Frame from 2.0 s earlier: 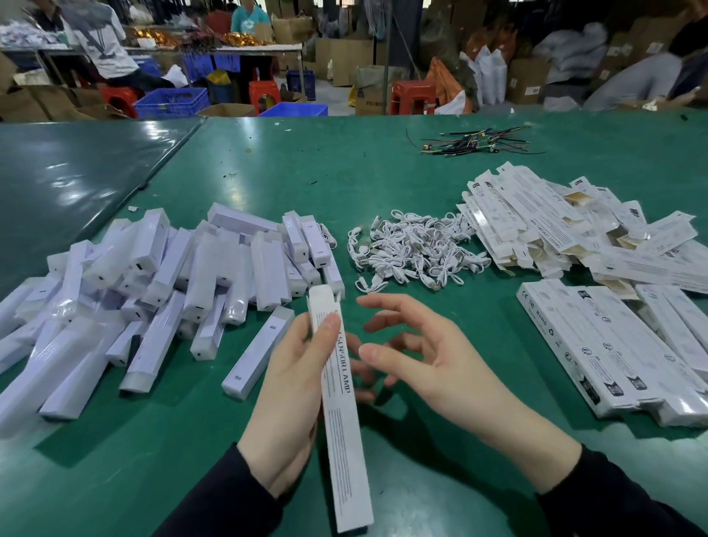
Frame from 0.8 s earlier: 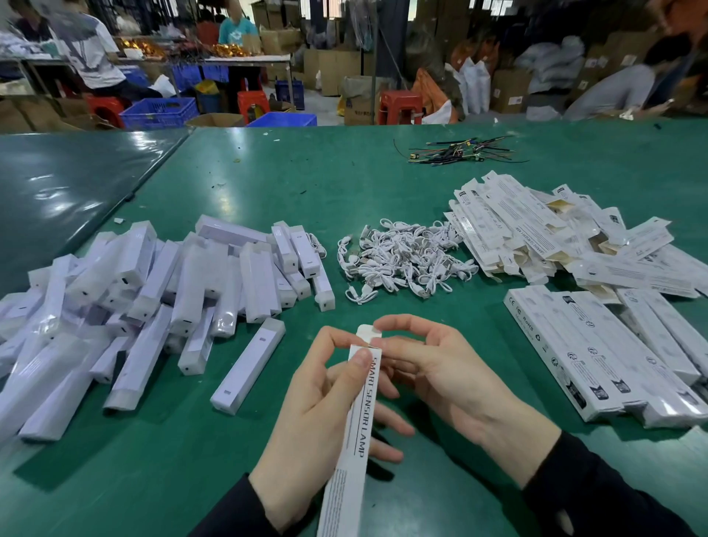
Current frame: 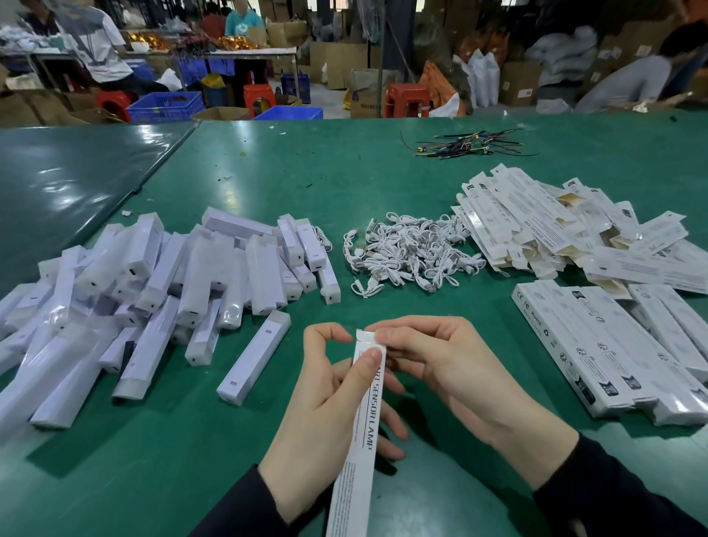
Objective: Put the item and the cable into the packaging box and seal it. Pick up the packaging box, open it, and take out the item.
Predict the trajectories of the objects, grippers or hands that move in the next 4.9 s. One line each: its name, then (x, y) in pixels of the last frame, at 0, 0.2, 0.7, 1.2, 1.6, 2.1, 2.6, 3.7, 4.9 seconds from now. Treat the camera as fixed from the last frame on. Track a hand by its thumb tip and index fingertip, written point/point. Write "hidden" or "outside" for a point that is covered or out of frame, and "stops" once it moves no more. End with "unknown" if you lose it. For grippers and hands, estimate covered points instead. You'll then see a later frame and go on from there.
white lamp packaging box: (357, 443) (353, 442) (351, 445) (351, 445) (342, 445) (347, 446) (338, 448) (416, 304) (557, 355)
left hand: (377, 355)/(355, 356) (380, 350)/(355, 357) (380, 353)/(357, 356) (376, 350)/(368, 339) (374, 349)/(371, 343) (392, 360)/(370, 350) (391, 355)/(362, 328) (367, 349)/(411, 389) (292, 349)/(295, 314)
right hand: (376, 337)/(364, 336) (376, 335)/(364, 337) (376, 337)/(367, 341) (376, 341)/(371, 345) (375, 343)/(375, 350) (377, 345)/(371, 350) (374, 349)/(355, 351) (411, 287)/(402, 285) (391, 329)/(393, 281)

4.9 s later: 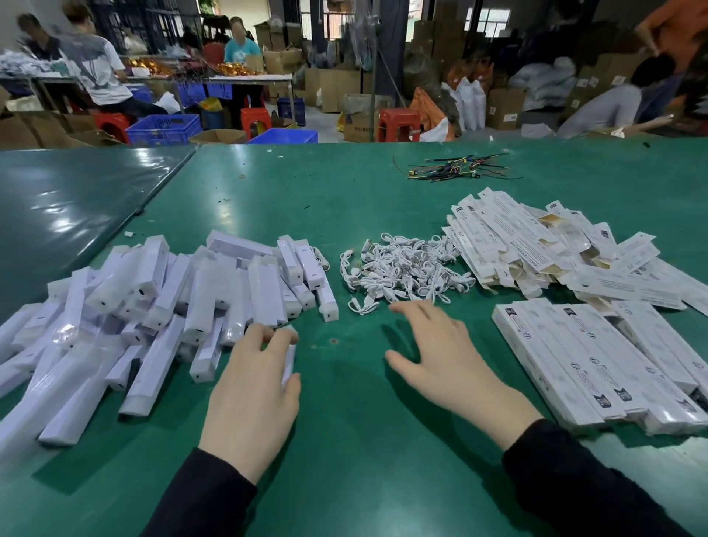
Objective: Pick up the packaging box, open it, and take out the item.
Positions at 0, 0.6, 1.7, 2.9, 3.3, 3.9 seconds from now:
white lamp packaging box: hidden hidden (472, 227) (357, 400) (368, 410) (379, 415)
left hand: (293, 365)/(297, 331) (279, 360)/(278, 347) (318, 343)/(310, 335) (352, 350)/(355, 336) (368, 375)/(369, 350) (368, 362)/(350, 312)
right hand: (386, 344)/(388, 299) (319, 310)/(343, 308) (460, 192)/(439, 240) (336, 410)/(321, 421) (327, 432)/(330, 439) (375, 347)/(358, 321)

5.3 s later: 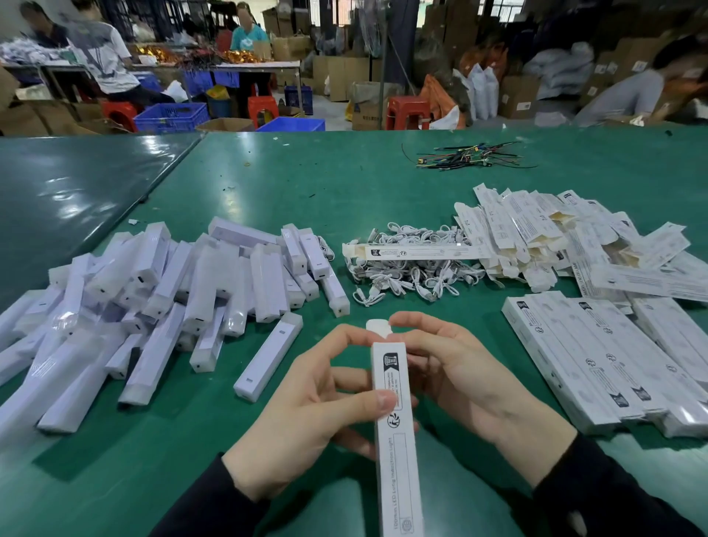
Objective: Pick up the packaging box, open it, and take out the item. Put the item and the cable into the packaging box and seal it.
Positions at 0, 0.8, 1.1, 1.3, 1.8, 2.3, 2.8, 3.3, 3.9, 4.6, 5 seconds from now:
white lamp packaging box: (396, 441) (387, 443) (386, 443) (386, 442) (349, 451) (320, 347) (309, 351) (308, 365) (321, 345) (323, 355) (313, 356)
white bar lamp: (333, 292) (333, 292) (333, 292) (333, 292) (333, 292) (333, 292) (334, 290) (406, 274) (451, 263) (438, 302) (430, 302)
left hand: (395, 396)/(389, 350) (387, 387)/(362, 354) (387, 388)/(363, 359) (386, 386)/(363, 359) (385, 378)/(369, 349) (313, 323)/(304, 307) (300, 322)/(305, 305) (344, 332)/(336, 307) (349, 353)/(352, 296) (338, 365)/(383, 311) (308, 387)/(373, 310)
right hand: (385, 347)/(378, 322) (386, 338)/(365, 342) (386, 338)/(365, 338) (380, 342)/(369, 346) (362, 361)/(372, 357) (334, 406)/(348, 387) (334, 304)/(335, 281) (446, 273)/(440, 259) (494, 237)/(484, 233) (467, 260)/(477, 285) (462, 256)/(461, 272)

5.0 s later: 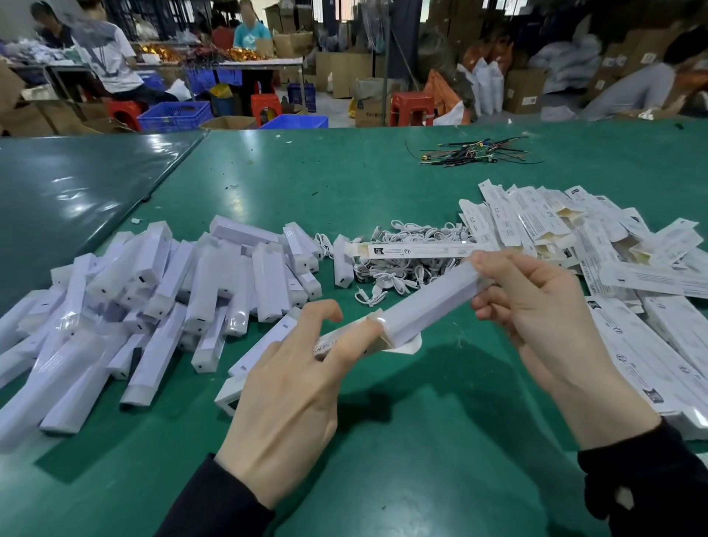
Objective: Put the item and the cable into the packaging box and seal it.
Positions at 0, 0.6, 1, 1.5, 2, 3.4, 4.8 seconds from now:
white lamp packaging box: (315, 357) (293, 344) (324, 363) (336, 432) (338, 436) (342, 451) (296, 441)
white bar lamp: (435, 301) (424, 285) (432, 283) (436, 300) hidden hidden hidden
left hand: (311, 388)/(377, 310) (322, 338)/(302, 281) (359, 347)/(363, 331) (366, 380)/(400, 374) (373, 375)/(395, 327) (396, 387)/(389, 360) (350, 352)/(319, 318)
right hand: (468, 254)/(467, 271) (470, 256)/(456, 252) (474, 259)/(453, 252) (462, 276)/(438, 267) (410, 319)/(400, 328) (389, 378)/(398, 369) (343, 379)/(350, 316)

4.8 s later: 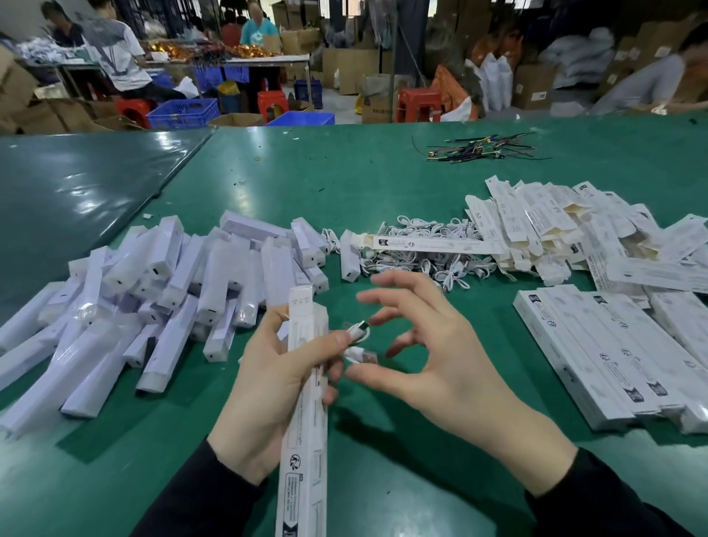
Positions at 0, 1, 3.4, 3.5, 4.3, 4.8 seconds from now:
white lamp packaging box: (304, 426) (340, 437) (331, 453) (328, 451) (325, 446) (337, 454)
coiled white USB cable: (356, 343) (385, 304) hidden hidden hidden hidden
left hand: (357, 342)/(326, 310) (349, 326)/(390, 351) unknown
right hand: (350, 369)/(357, 308) (390, 304)/(375, 317) (358, 345)/(353, 376) (377, 320)/(369, 345) (358, 351)/(348, 344) (357, 348)/(364, 343)

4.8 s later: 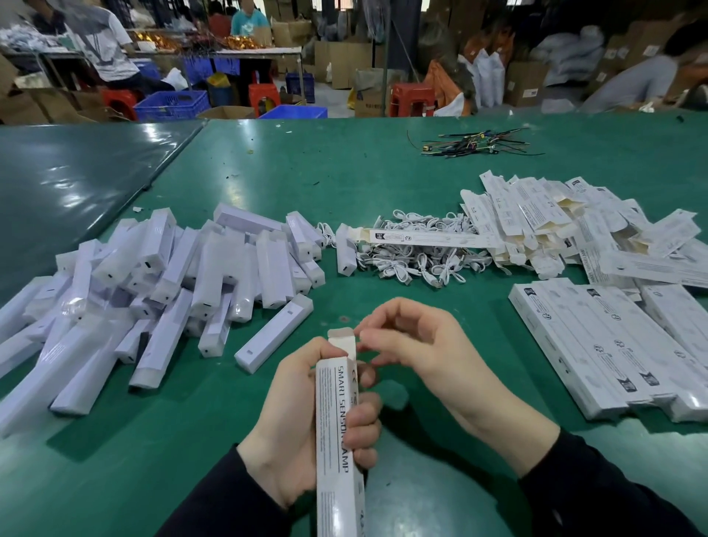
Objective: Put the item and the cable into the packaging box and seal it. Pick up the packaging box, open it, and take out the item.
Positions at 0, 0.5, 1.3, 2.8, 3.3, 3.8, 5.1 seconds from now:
white lamp packaging box: (340, 445) (360, 453) (355, 450) (363, 337) (477, 329) (533, 342) hidden
left hand: (355, 356)/(367, 388) (386, 410)/(395, 378) (368, 430)/(391, 386) (293, 313)/(296, 279) (288, 303)/(293, 297) (282, 340)/(280, 313) (288, 330)/(290, 319)
right hand: (358, 340)/(365, 335) (354, 347)/(341, 349) (352, 350)/(335, 352) (401, 314)/(386, 280) (486, 371)/(481, 336) (539, 374)/(557, 355) (437, 229)/(447, 200)

